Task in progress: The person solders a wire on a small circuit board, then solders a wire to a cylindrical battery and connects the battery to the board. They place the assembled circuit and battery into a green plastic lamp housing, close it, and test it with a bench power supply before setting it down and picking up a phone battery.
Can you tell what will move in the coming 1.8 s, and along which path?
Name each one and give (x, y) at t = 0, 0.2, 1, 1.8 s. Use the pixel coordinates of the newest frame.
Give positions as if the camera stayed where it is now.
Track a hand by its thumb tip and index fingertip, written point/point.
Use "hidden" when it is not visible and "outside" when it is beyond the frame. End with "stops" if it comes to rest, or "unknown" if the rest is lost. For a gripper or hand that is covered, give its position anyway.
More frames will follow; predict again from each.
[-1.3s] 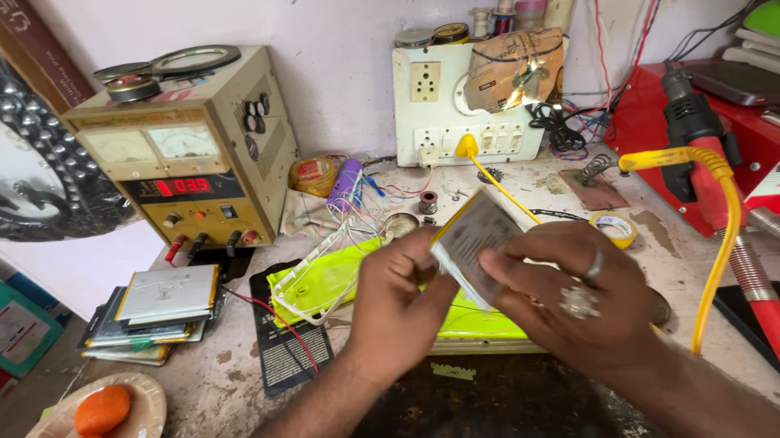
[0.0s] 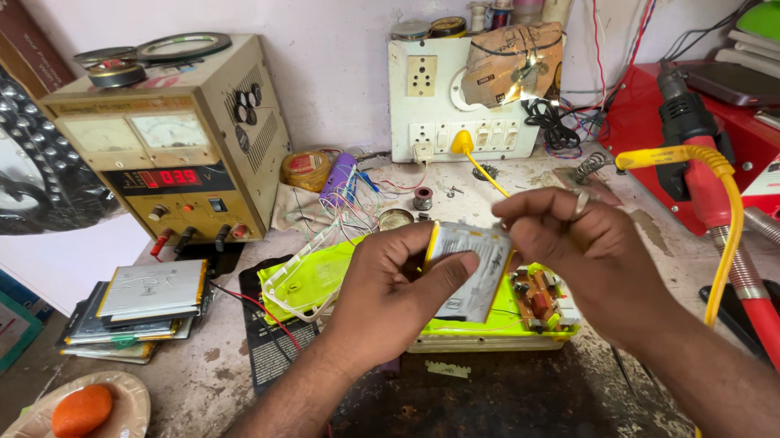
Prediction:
flat silver phone battery: (467, 271) (475, 276) (396, 261) (457, 380)
green lamp housing with circuit board: (494, 314) (494, 314) (477, 302) (507, 276)
left hand: (469, 266)/(476, 259) (477, 275)/(487, 258) (404, 234)/(415, 233) (462, 364)/(444, 342)
right hand: (520, 243)/(504, 225) (524, 245)/(511, 243) (494, 337)/(466, 240) (520, 274)/(520, 207)

